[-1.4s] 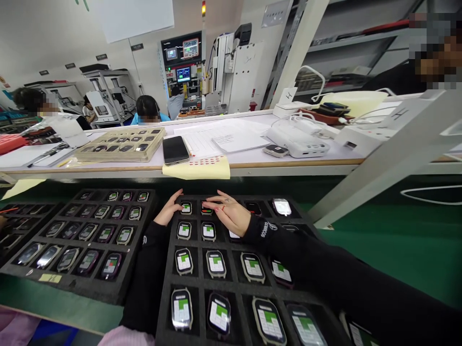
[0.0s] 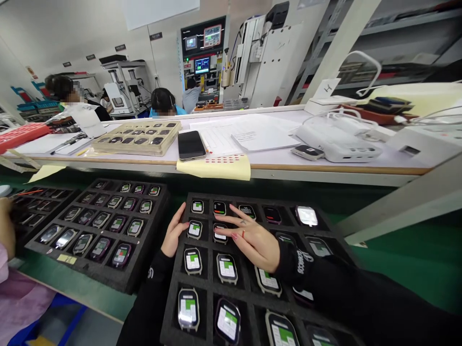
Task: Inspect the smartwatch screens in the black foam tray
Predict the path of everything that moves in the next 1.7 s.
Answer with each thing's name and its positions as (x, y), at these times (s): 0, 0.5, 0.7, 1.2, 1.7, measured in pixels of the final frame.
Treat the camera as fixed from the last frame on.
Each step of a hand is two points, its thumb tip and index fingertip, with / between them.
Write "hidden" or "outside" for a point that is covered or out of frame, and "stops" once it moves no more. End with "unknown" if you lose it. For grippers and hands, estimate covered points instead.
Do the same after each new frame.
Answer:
left hand: (189, 224)/(187, 203) (191, 228)/(187, 203) (192, 226)/(187, 203) (186, 216)/(186, 202) (193, 215)/(196, 203)
right hand: (233, 234)/(213, 234) (234, 231)/(213, 228) (233, 230)/(213, 228) (237, 226)/(217, 223) (238, 224)/(218, 221)

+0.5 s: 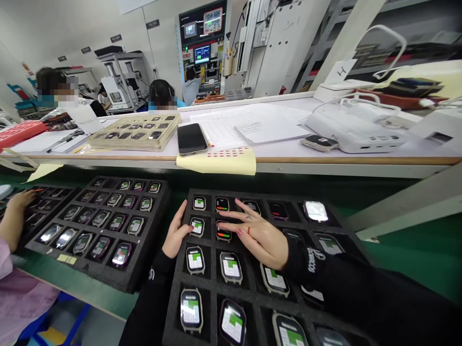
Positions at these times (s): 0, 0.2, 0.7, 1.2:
left hand: (192, 226)/(187, 200) (194, 224)/(188, 200) (187, 214)/(187, 199) (194, 212)/(197, 200)

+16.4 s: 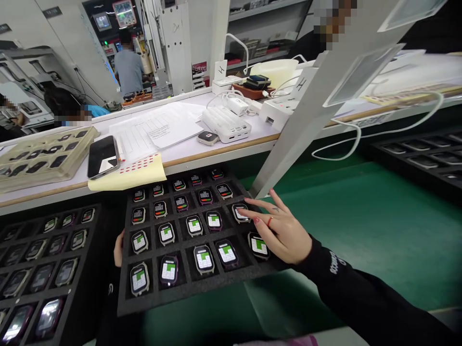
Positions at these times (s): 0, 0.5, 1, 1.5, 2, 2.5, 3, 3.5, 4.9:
black foam tray of smartwatches: hidden hidden (190, 220) (191, 220) (190, 221) (183, 224) stops
right hand: (256, 218)/(234, 216) (252, 215)/(232, 215) (221, 226)/(205, 225) (206, 225)/(191, 228) (195, 231)/(182, 231) (166, 243)/(153, 243) (168, 240)/(154, 240) (171, 247)/(155, 247) (217, 268)/(193, 261)

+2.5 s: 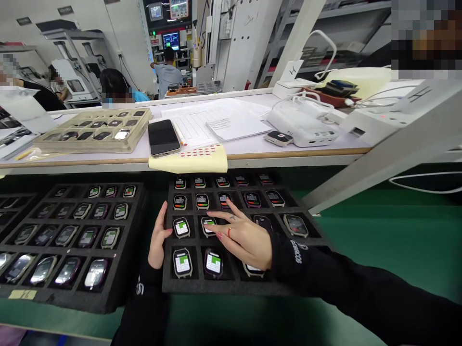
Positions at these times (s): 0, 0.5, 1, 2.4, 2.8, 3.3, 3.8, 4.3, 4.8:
left hand: (172, 227)/(167, 203) (176, 230)/(167, 203) (174, 227)/(167, 205) (176, 258)/(165, 230) (176, 256)/(165, 229) (179, 257)/(166, 228) (174, 253)/(165, 229) (169, 252)/(164, 230) (170, 250)/(164, 230)
right hand: (220, 231)/(202, 229) (224, 229)/(204, 226) (231, 236)/(209, 233) (288, 271)/(259, 257) (291, 273)/(264, 259) (290, 274)/(263, 261) (282, 274)/(255, 263) (322, 274)/(290, 262) (345, 275)/(312, 263)

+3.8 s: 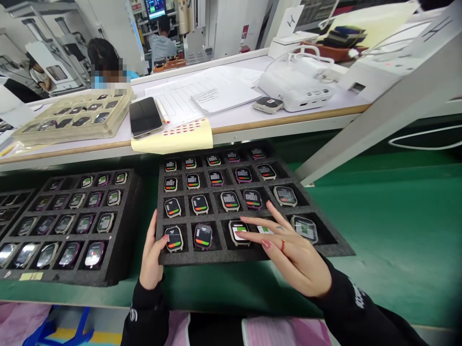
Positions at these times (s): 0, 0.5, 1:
right hand: (263, 241)/(237, 234) (299, 237)/(269, 229) (322, 236)/(290, 228)

